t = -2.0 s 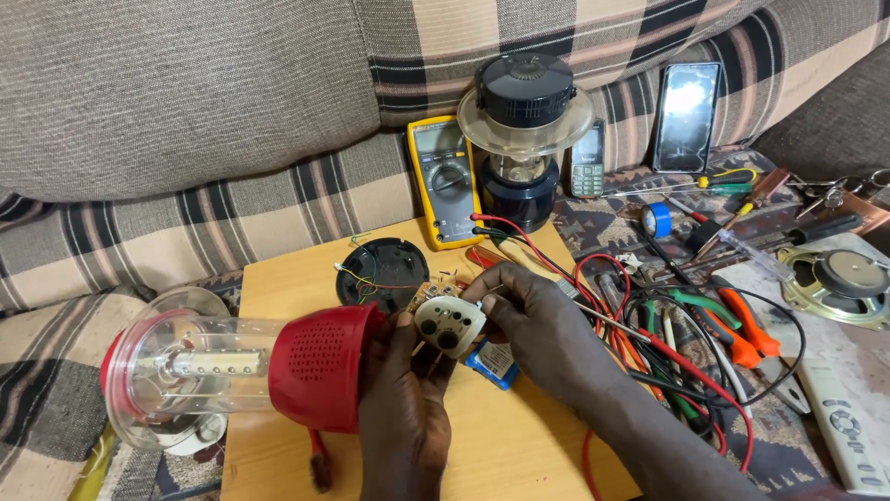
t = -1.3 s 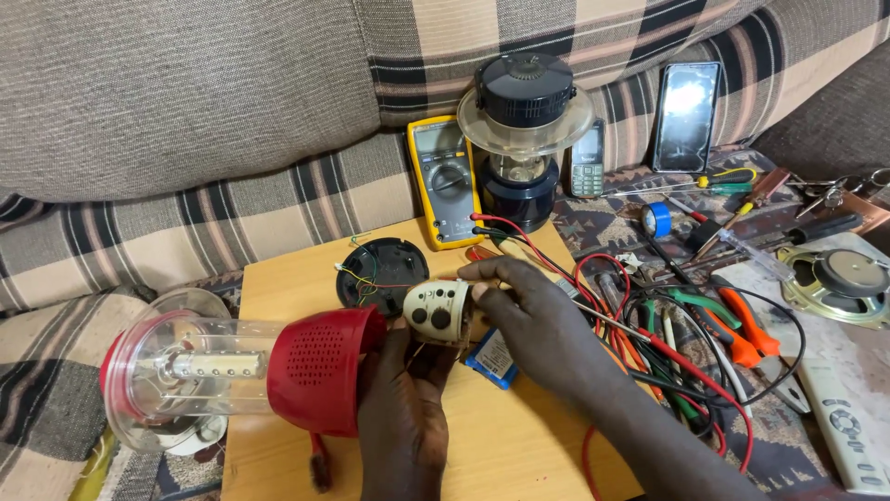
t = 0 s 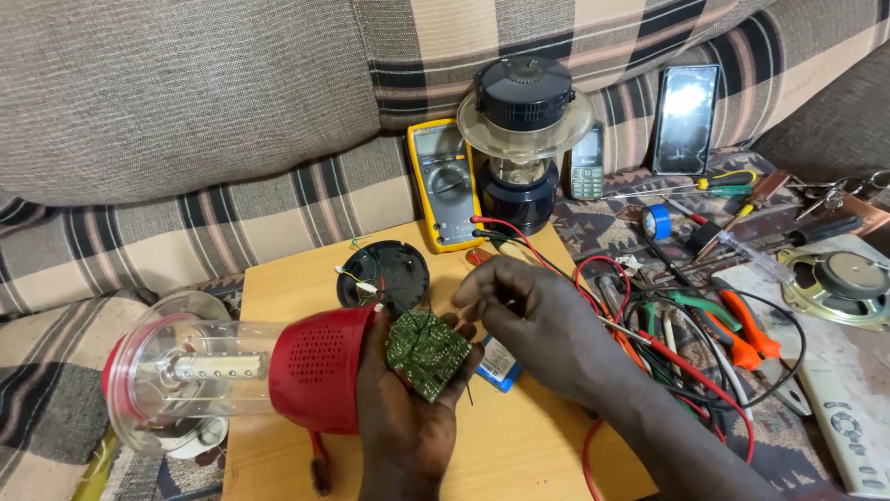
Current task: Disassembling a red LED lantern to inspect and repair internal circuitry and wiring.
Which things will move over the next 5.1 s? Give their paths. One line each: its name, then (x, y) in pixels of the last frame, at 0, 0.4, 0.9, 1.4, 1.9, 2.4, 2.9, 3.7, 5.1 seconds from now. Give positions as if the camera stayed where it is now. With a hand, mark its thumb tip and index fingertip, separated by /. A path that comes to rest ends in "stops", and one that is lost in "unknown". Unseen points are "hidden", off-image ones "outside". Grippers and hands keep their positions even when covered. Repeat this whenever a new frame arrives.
left hand: (378, 313)/(422, 308) (379, 316)/(422, 311) (379, 317)/(412, 307) (379, 314)/(399, 301) (380, 313)/(393, 301) (382, 314)/(396, 303) (379, 322)/(408, 311) stops
right hand: (473, 309)/(457, 303) (476, 315)/(463, 317) (473, 327)/(453, 331) (472, 337)/(460, 332) (466, 344)/(448, 336) (463, 339)/(457, 325) (463, 341)/(459, 336) (462, 344)/(454, 334) (449, 341)/(433, 323)

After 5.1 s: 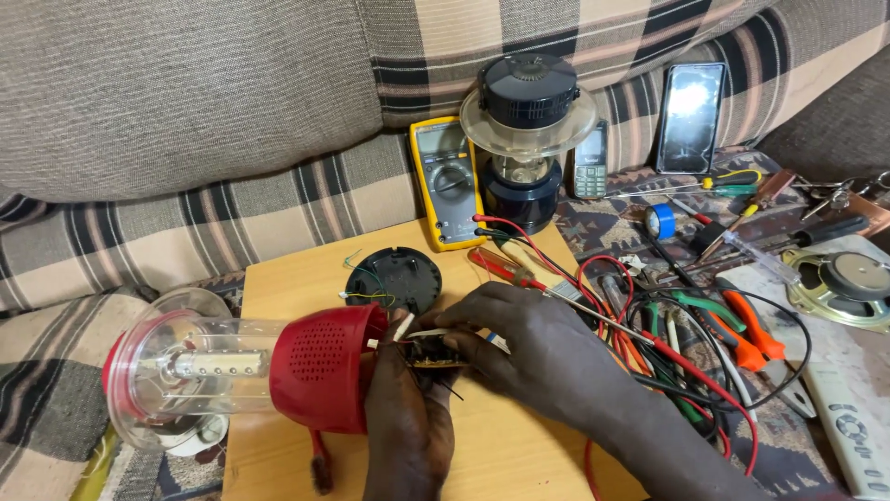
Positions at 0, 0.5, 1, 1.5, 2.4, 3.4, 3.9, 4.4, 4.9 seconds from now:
small circuit board: (435, 360) (439, 352) (427, 353) (424, 336) (407, 336) (417, 320) (413, 319) (414, 327) (420, 332)
white plastic faceplate with holes: (430, 337) (436, 323) (429, 324) (430, 329) (433, 340) (452, 314) (459, 292) (482, 283) (481, 288)
left hand: (396, 317)/(410, 308) (399, 312)/(414, 307) (383, 316)/(410, 304) (372, 318)/(414, 306) (375, 316)/(403, 299) (389, 321)/(390, 299) (377, 319)/(382, 301) (372, 313)/(382, 298) (383, 314)/(393, 303)
right hand: (451, 340)/(435, 321) (450, 327)/(449, 308) (457, 301)/(454, 292) (567, 390)/(547, 379) (461, 331)/(457, 323) (459, 298)/(454, 300) (484, 279)/(482, 264) (515, 263)/(506, 261) (519, 266)/(508, 259)

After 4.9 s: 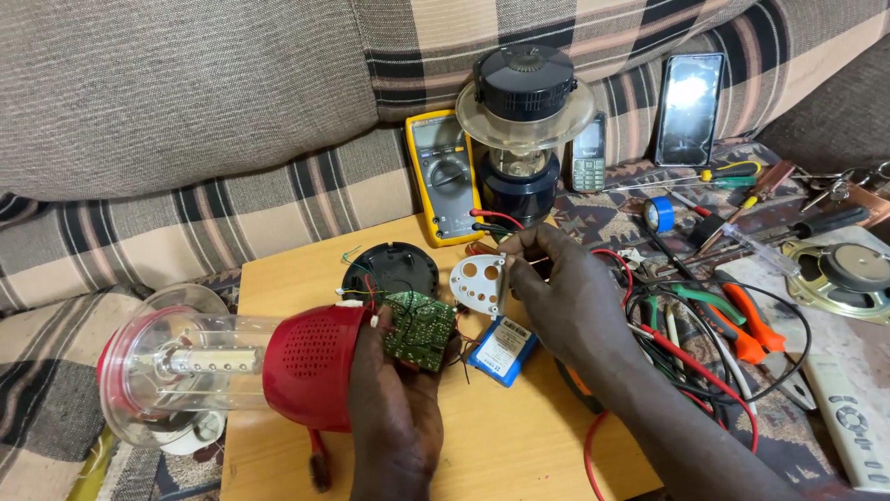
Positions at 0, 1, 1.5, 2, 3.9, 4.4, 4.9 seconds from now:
small circuit board: (417, 328) (365, 379) (386, 413) (388, 420) hidden hidden (404, 428)
white plastic faceplate with holes: (478, 284) (530, 284) (511, 316) (501, 336) (499, 268) (496, 276) (491, 287)
red LED lantern with clear globe: (243, 365) (220, 363) (241, 366) (239, 367) hidden hidden (234, 380)
left hand: (380, 311)/(391, 299) (339, 327)/(365, 313) (372, 317)/(385, 363) (372, 310)/(390, 369) unknown
right hand: (516, 262)/(506, 255) (523, 238)/(511, 249) (488, 267)/(493, 298) (476, 288)/(480, 312) (500, 282)/(466, 278) (492, 288)/(462, 280) (497, 291)/(468, 274)

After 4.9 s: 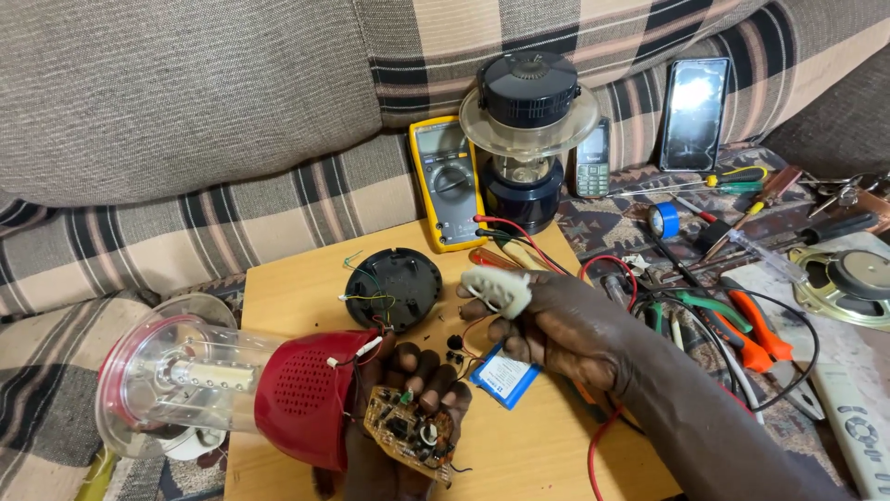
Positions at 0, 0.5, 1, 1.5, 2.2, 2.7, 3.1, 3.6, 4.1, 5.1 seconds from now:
small circuit board: (410, 433) (412, 430) (425, 423) (483, 453) (493, 430) (453, 362) (450, 312) (458, 282) (454, 277) (440, 296)
white plastic faceplate with holes: (498, 291) (514, 390) (516, 407) (517, 415) (516, 384) (525, 356) (542, 373) (555, 316) (511, 341) (500, 360)
red LED lantern with clear globe: (242, 384) (244, 383) (249, 374) (254, 366) (254, 371) (246, 373) stops
left hand: (391, 406)/(408, 443) (372, 394)/(404, 428) unknown
right hand: (504, 295)/(475, 278) (441, 362)/(452, 372) (445, 381)/(456, 384) (443, 393)/(444, 395) (465, 349)/(483, 365) (472, 307)/(475, 328) (504, 297)/(487, 324) (549, 262)/(520, 277) (483, 302)/(484, 324) (472, 318)/(468, 346)

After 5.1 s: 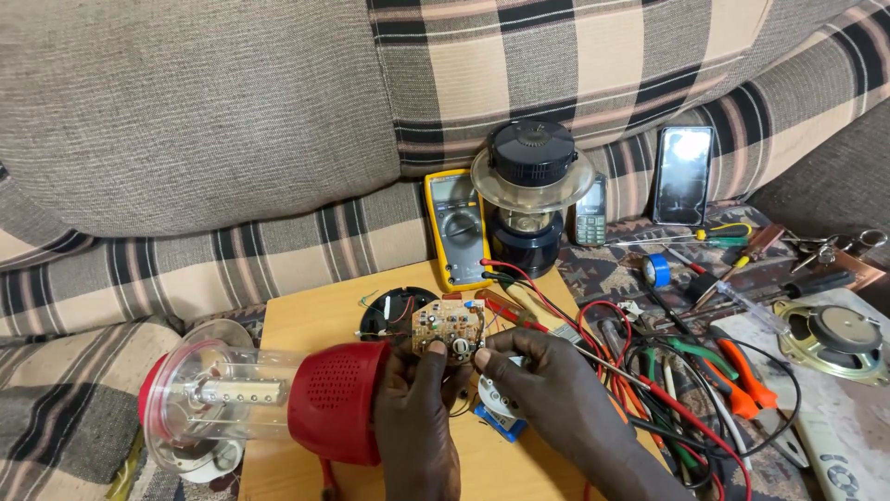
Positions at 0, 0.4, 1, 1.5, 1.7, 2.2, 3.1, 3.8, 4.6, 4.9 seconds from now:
white plastic faceplate with holes: (502, 391) (502, 391) (505, 385) (505, 387) (503, 386) (508, 380) (520, 358) (522, 372) (550, 345) (553, 342)
left hand: (435, 340)/(435, 330) (439, 337)/(438, 326) (438, 351)/(415, 344) (442, 353)/(429, 332) (449, 359)/(433, 328) (458, 358)/(441, 325) (465, 352)/(451, 334) (461, 358)/(438, 332) (452, 358)/(434, 334) (447, 354)/(430, 338)
right hand: (477, 351)/(473, 377) (477, 352)/(472, 380) (488, 350)/(482, 361) (484, 350)/(479, 363) (485, 348)/(480, 367) (490, 343)/(484, 360) (494, 330)/(502, 339) (505, 328)/(497, 337) (536, 311)/(514, 297) (546, 310)/(524, 294)

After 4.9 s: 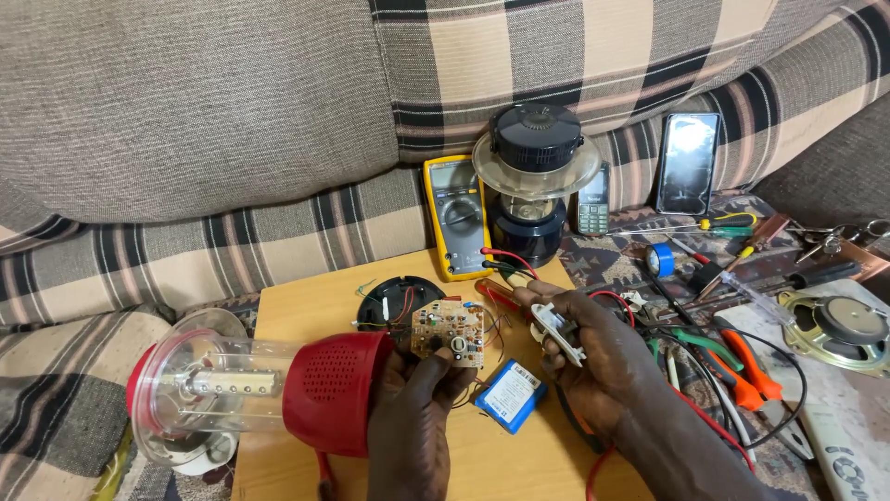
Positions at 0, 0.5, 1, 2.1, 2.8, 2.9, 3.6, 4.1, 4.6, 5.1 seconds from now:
white plastic faceplate with holes: (556, 334) (514, 384) (511, 385) (505, 380) stops
left hand: (447, 347)/(430, 329) (447, 348)/(419, 322) (450, 348)/(427, 323) (450, 347)/(427, 318) (441, 345)/(429, 323) (437, 345)/(427, 325) (430, 344)/(426, 328) stops
right hand: (550, 301)/(527, 285) (494, 340)/(487, 344) (488, 347)/(484, 353) (481, 343)/(485, 358) (489, 338)/(482, 341) (490, 339)/(482, 340) (491, 337)/(485, 343) (491, 340)/(483, 341) (493, 341)/(484, 341) (485, 332)/(479, 340)

